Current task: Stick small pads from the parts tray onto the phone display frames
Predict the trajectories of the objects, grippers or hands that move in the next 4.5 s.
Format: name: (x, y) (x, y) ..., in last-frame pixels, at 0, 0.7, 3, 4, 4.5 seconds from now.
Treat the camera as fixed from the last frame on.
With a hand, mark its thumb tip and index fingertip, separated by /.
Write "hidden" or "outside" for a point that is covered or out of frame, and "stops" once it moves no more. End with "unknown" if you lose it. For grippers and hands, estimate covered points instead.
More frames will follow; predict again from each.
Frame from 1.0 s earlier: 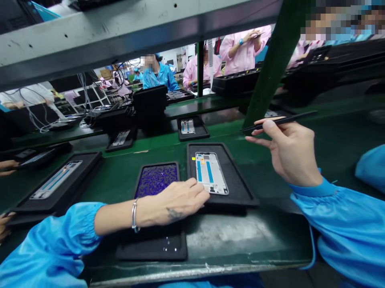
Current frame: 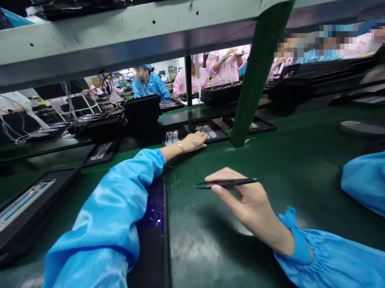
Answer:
black tweezers: (229, 183) (234, 153) hidden (215, 170) (210, 170)
black tray with phone frame: (209, 131) (193, 135) stops
black tray with phone frame: (173, 137) (168, 144) (205, 231) stops
left hand: (202, 147)/(203, 140) (167, 156)/(167, 152) (134, 234)/(137, 239) (188, 181)/(188, 188) (188, 180)/(186, 188)
right hand: (213, 186)/(207, 181) (218, 155)/(217, 153) unknown

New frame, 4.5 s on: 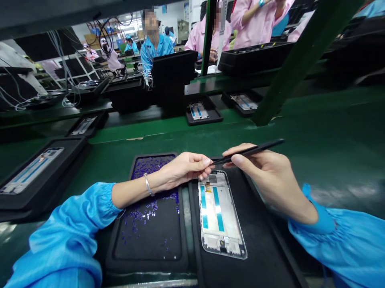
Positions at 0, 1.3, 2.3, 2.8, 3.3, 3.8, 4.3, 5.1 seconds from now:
black tweezers: (248, 152) (248, 143) (223, 157) stops
left hand: (216, 161)/(209, 170) (215, 242)/(210, 237) (225, 246)/(219, 246) (225, 245)/(221, 243) (224, 244)/(219, 246) (224, 244)/(221, 246) (222, 243)/(219, 247) (222, 241)/(218, 248)
right hand: (230, 154)/(225, 156) (236, 142)/(232, 148) (212, 161)/(211, 163) stops

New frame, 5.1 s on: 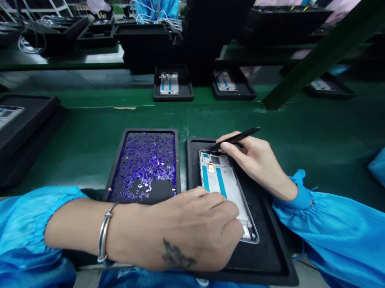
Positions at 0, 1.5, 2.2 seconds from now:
black tweezers: (235, 138) (251, 133) (291, 102)
black tray with phone frame: (232, 200) (232, 200) (239, 214)
left hand: (228, 230)/(220, 232) (229, 241)/(218, 237) outside/(213, 268)
right hand: (222, 143)/(217, 143) (234, 135)/(229, 137) (276, 101)/(265, 100)

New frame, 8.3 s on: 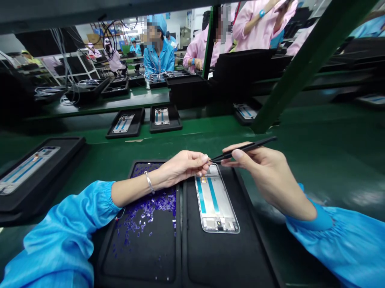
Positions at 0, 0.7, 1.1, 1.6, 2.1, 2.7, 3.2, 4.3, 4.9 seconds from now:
black tweezers: (244, 150) (243, 153) (229, 148) (217, 161) (215, 163) (216, 161) (217, 160) (228, 153) (289, 127)
left hand: (213, 157)/(209, 167) (212, 152)/(209, 164) (213, 239)/(210, 233) (197, 258)/(199, 245) (200, 255)/(200, 243) (200, 256)/(202, 241) (198, 257)/(200, 244) (211, 247)/(207, 248) (208, 266)/(202, 263)
right hand: (231, 150)/(224, 150) (231, 151)/(226, 152) (218, 149)/(216, 151) (208, 165)/(206, 167) (206, 167)/(204, 167) (208, 164)/(205, 163) (208, 163)/(205, 164) (218, 154)/(216, 155) (273, 126)/(265, 128)

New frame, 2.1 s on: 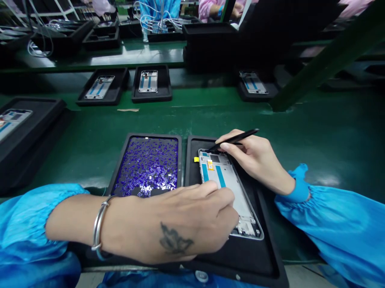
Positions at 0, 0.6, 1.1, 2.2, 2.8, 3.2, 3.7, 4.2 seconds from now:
black tweezers: (233, 140) (234, 137) (235, 136) (254, 128) (376, 89) outside outside (340, 103)
black tray with phone frame: (230, 200) (230, 200) (230, 200) (230, 200) (238, 199) (233, 135) (192, 85) (186, 73)
black tray with phone frame: (256, 85) (256, 85) (256, 85) (256, 85) (256, 85) (256, 85) (256, 85) (240, 83)
left hand: (210, 239)/(209, 227) (210, 241)/(213, 226) (208, 242)/(210, 229) (218, 228)/(213, 227) (216, 248)/(208, 242) (210, 169)/(207, 164) (186, 109)/(189, 101) (215, 99)/(220, 89)
right hand: (221, 144)/(217, 145) (223, 141)/(218, 140) (224, 140)/(218, 141) (241, 128)/(234, 130) (350, 86)/(324, 92) outside/(383, 77) outside/(379, 80) (337, 96)/(302, 103)

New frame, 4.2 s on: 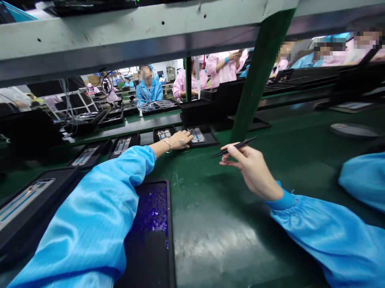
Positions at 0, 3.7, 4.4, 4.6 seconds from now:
black tweezers: (235, 147) (205, 166) (224, 160) (221, 162)
black tray with phone frame: (200, 136) (212, 227) stops
left hand: (188, 146)/(190, 140) (143, 241)/(143, 246) (199, 175)/(200, 182) (200, 173)/(199, 182)
right hand: (228, 145)/(223, 148) (195, 168)/(196, 167) (211, 164)/(209, 164) (210, 164)/(208, 164)

